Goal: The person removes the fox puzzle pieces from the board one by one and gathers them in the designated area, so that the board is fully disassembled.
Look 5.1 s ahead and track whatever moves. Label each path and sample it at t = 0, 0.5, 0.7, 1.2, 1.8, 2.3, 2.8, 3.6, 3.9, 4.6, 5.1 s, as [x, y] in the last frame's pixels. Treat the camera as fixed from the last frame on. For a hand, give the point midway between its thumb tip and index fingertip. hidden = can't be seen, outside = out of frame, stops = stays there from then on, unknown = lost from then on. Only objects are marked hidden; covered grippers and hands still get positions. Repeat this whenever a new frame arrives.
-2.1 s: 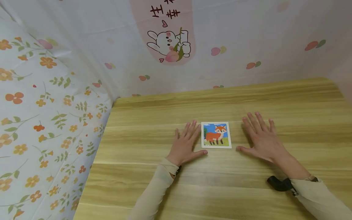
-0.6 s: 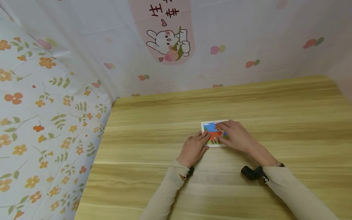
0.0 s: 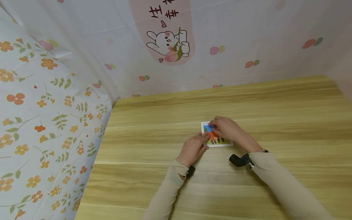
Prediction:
blue sky and treetop corner puzzle piece: [207, 128] [208, 128] [208, 128] [208, 128] [208, 128] [208, 128] [208, 128] [213, 124] [225, 121] [236, 124] [234, 125]
right hand: [214, 128] [214, 127] [214, 127] [214, 127] [215, 126] [214, 125] [213, 125] [219, 122] [231, 119] [242, 122] [240, 122]

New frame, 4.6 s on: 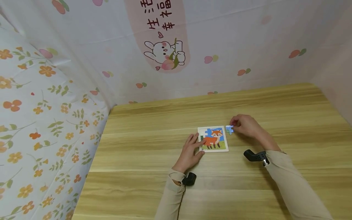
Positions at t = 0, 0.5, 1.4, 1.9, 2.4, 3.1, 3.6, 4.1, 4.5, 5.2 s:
right hand: [236, 127] [234, 127] [237, 125] [238, 124] [223, 133] [220, 133] stops

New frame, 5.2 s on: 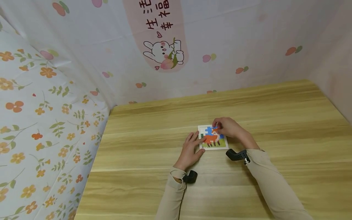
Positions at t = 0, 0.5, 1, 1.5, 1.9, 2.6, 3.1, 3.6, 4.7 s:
blue sky and fox ear puzzle piece: [212, 130] [212, 130] [212, 130] [211, 130] [211, 130] [211, 130] [211, 130] [211, 130] [223, 123]
right hand: [218, 130] [218, 130] [218, 129] [218, 130] [218, 129] [217, 129] [217, 129] [217, 129] [232, 123]

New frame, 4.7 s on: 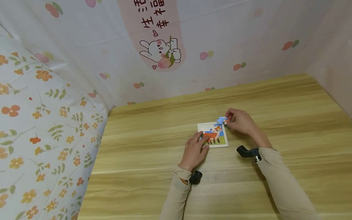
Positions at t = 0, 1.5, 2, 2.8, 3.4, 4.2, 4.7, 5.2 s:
blue sky and fox ear puzzle piece: [223, 120] [237, 122] [237, 123] [237, 123] hidden hidden hidden hidden
right hand: [231, 120] [245, 122] [245, 119] [246, 117] [222, 129] stops

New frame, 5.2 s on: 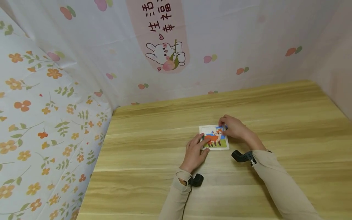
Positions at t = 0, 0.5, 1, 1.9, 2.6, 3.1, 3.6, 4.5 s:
fox face corner puzzle piece: [220, 130] [220, 130] [221, 130] [250, 121] [251, 126] stops
right hand: [224, 130] [224, 130] [226, 130] [257, 121] [257, 126] [258, 125] [258, 124] [232, 127]

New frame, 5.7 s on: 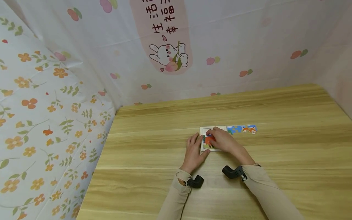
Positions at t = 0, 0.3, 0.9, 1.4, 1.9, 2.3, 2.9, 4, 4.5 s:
fox tail and tree puzzle piece: [207, 139] [207, 139] [207, 139] [208, 138] [208, 138] [206, 138] [220, 132] [238, 137] [237, 137]
right hand: [211, 138] [212, 138] [212, 138] [212, 138] [212, 138] [210, 139] [224, 133] [240, 139] [242, 139]

